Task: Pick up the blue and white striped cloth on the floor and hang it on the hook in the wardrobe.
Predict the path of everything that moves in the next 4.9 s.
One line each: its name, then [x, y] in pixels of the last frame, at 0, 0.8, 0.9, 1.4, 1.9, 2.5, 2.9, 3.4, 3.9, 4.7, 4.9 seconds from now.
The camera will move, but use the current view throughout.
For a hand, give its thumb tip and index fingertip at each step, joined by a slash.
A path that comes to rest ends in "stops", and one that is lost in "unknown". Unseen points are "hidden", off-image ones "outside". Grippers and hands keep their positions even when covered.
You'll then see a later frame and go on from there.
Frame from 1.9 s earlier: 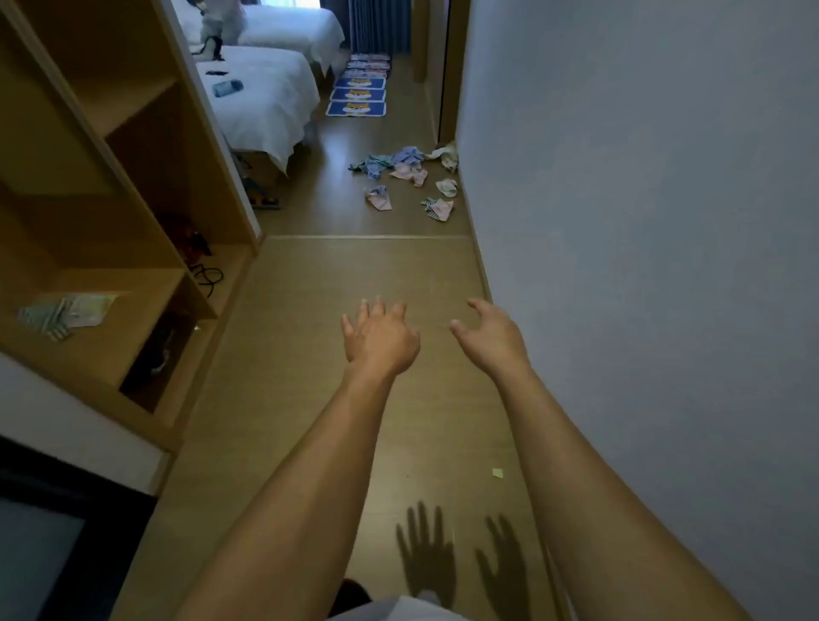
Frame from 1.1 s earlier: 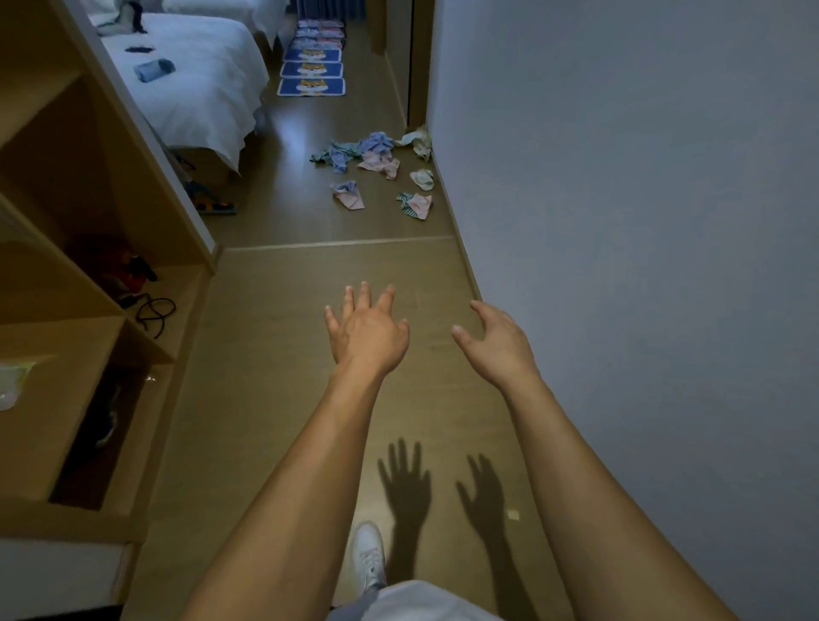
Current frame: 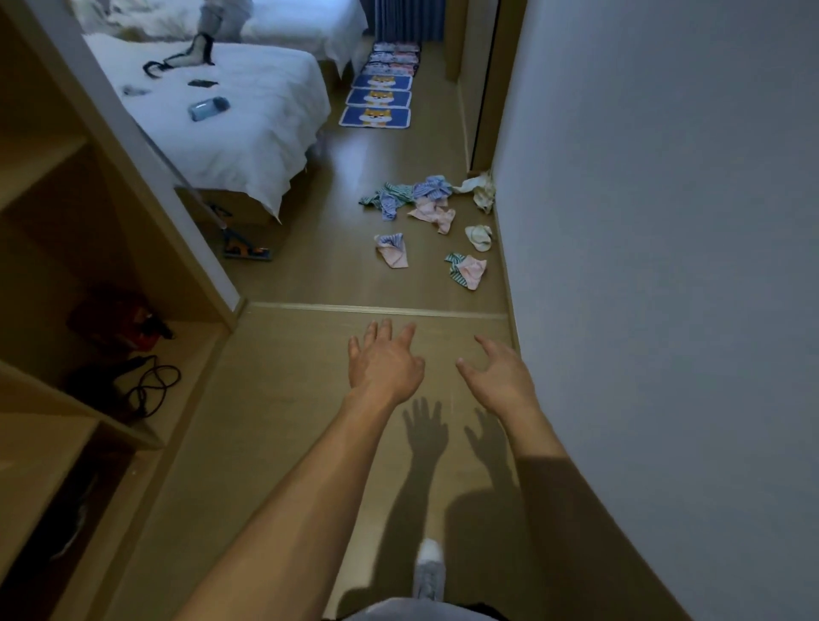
blue and white striped cloth: [390, 241] [390, 241] [390, 241] [390, 241] [390, 241] [390, 241] [390, 241] [390, 241] [390, 241] [401, 223] [410, 202]
left hand: [419, 351]/[409, 316] [449, 236]/[441, 217] [443, 217]/[437, 199] [419, 175]/[415, 160] [414, 143]/[407, 134] [406, 133]/[399, 128] [395, 127]/[390, 124] [385, 159]/[382, 157] [392, 217]/[391, 213] [395, 209]/[400, 202] [401, 185]/[408, 177]
right hand: [459, 354]/[478, 331] [470, 235]/[487, 225] [465, 218]/[480, 208] [444, 177]/[456, 170] [438, 141]/[445, 138] [430, 127]/[435, 128] [413, 123]/[420, 126] [401, 158]/[406, 165] [402, 222]/[404, 226] [402, 210]/[403, 209] [409, 184]/[409, 183]

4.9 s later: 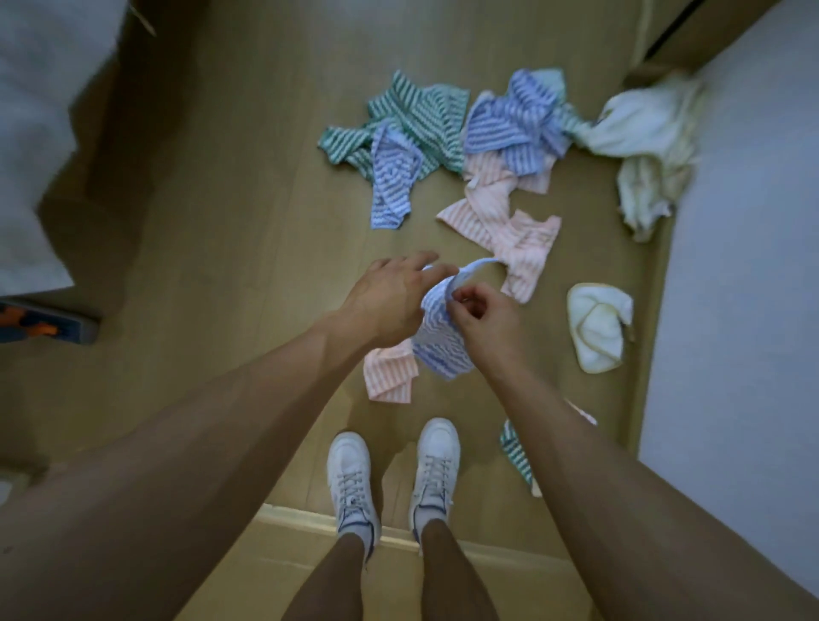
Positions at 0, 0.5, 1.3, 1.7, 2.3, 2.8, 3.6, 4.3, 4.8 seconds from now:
blue and white striped cloth: [442, 333] outside hidden hidden hidden hidden hidden hidden hidden

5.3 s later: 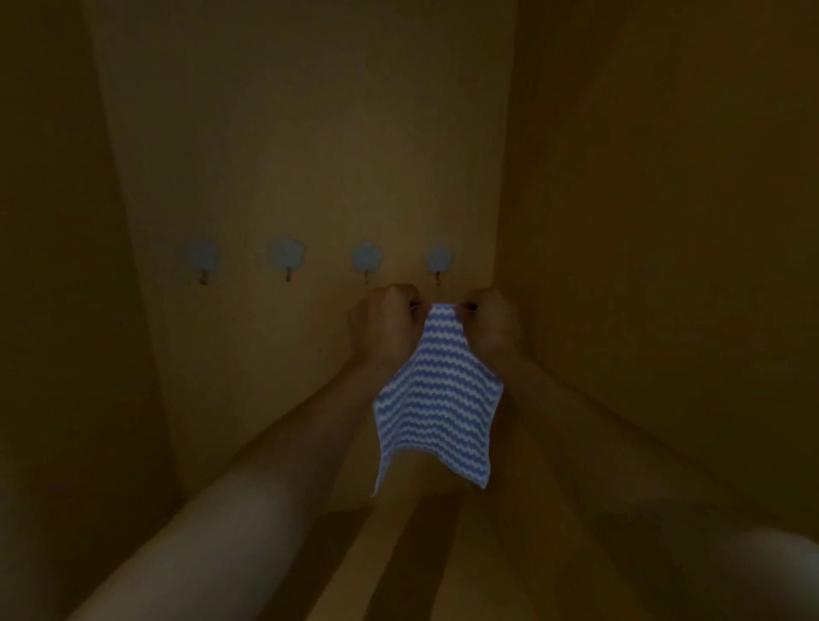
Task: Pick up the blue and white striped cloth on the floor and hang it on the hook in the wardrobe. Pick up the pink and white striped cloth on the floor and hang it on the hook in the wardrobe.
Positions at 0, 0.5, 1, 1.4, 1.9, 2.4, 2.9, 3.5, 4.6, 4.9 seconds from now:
blue and white striped cloth: [438, 391] [441, 345] [438, 363] [445, 354] [443, 346] [443, 346] [443, 346] [443, 346] hidden hidden
left hand: [423, 298]/[417, 311] [421, 253]/[416, 271] [418, 288]/[417, 310] [413, 333]/[413, 329] [430, 383]/[421, 352] [489, 604]/[460, 532] outside unknown
right hand: [460, 304]/[462, 323] [468, 264]/[466, 267] [470, 299]/[465, 310] [457, 338]/[466, 331] [466, 391]/[468, 375] [561, 614]/[555, 578] outside unknown

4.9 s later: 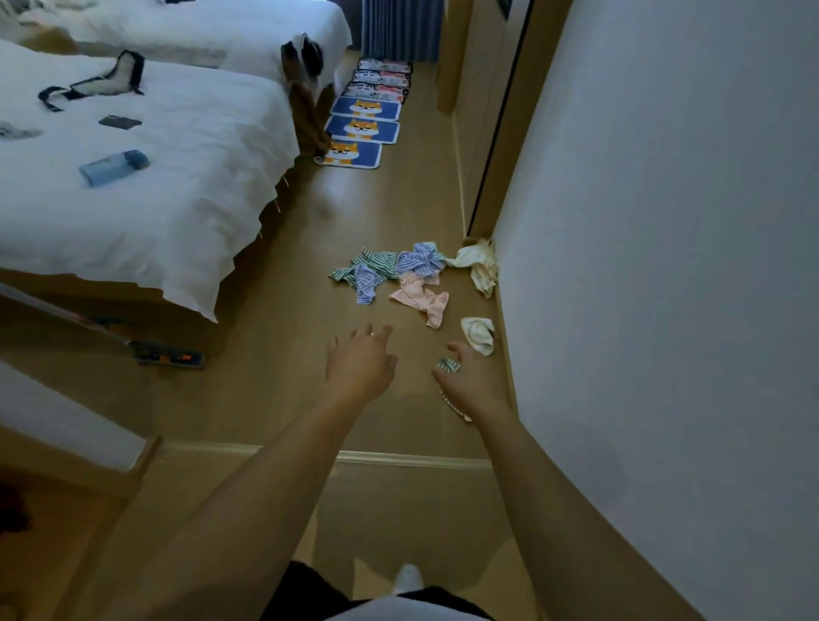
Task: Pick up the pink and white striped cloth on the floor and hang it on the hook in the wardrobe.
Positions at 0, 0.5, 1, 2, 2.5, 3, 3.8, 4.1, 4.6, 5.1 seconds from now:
pink and white striped cloth: [375, 356] [375, 356] [375, 356] [374, 356] [379, 341] [393, 230] [388, 101] [344, 91] [203, 137] outside
left hand: [394, 351]/[389, 325] [371, 309]/[372, 292] [349, 271]/[353, 256] [368, 351]/[372, 347] [377, 322]/[374, 321] [393, 206]/[389, 206] [367, 32]/[364, 33] [315, 32]/[312, 29] [136, 11]/[123, 31] outside
right hand: [435, 366]/[450, 344] [417, 305]/[430, 292] [382, 276]/[392, 273] [378, 354]/[378, 347] [376, 327]/[378, 327] [397, 208]/[401, 214] [379, 32]/[380, 44] [333, 25]/[329, 30] [143, 24]/[142, 44] outside

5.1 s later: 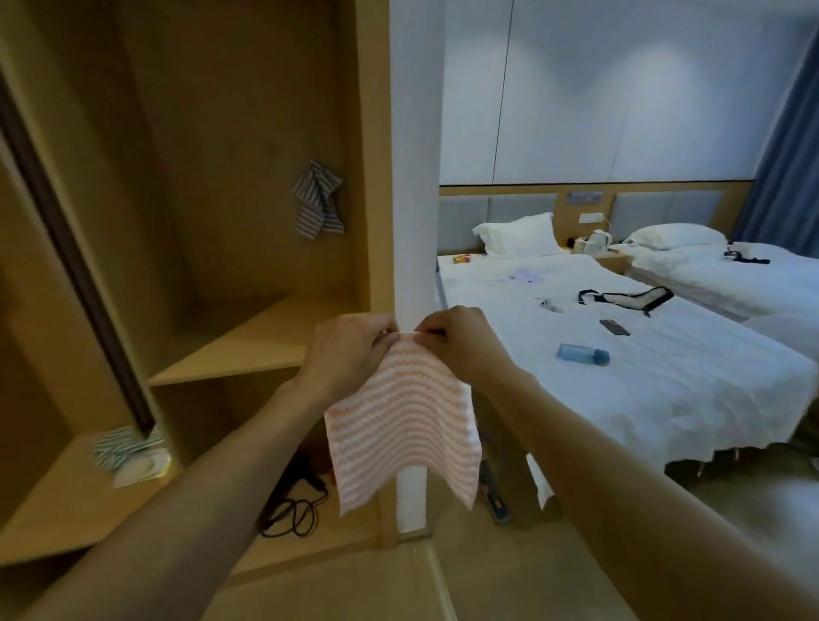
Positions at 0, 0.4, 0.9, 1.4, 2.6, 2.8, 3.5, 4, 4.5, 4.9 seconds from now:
pink and white striped cloth: [404, 416] [318, 387] [280, 324] [274, 283] [285, 214] [288, 208] [284, 214] [286, 206] [280, 200] [280, 200]
left hand: [399, 332]/[396, 341] [289, 310]/[288, 315] [256, 253]/[257, 261] [253, 216]/[254, 222] [254, 159]/[252, 170] [258, 149]/[256, 160] [262, 165]/[261, 171] [261, 189]/[261, 186] [258, 204]/[257, 190] [262, 241]/[258, 224]
right hand: [419, 333]/[415, 342] [293, 305]/[297, 320] [268, 258]/[270, 268] [272, 222]/[279, 230] [276, 159]/[282, 166] [283, 151]/[288, 155] [281, 166]/[286, 172] [276, 194]/[278, 197] [267, 208]/[278, 201] [268, 244]/[280, 230]

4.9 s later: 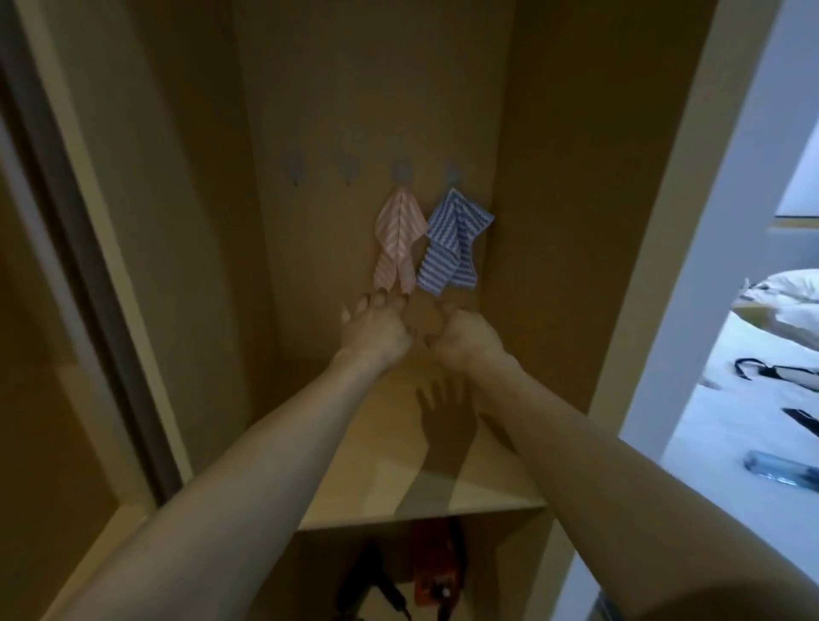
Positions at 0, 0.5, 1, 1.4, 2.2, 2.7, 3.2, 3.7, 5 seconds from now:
left hand: [412, 323]/[403, 293] [453, 424]/[446, 378] outside/[474, 540] outside unknown
right hand: [426, 333]/[439, 305] [477, 437]/[494, 388] outside/[548, 588] outside unknown

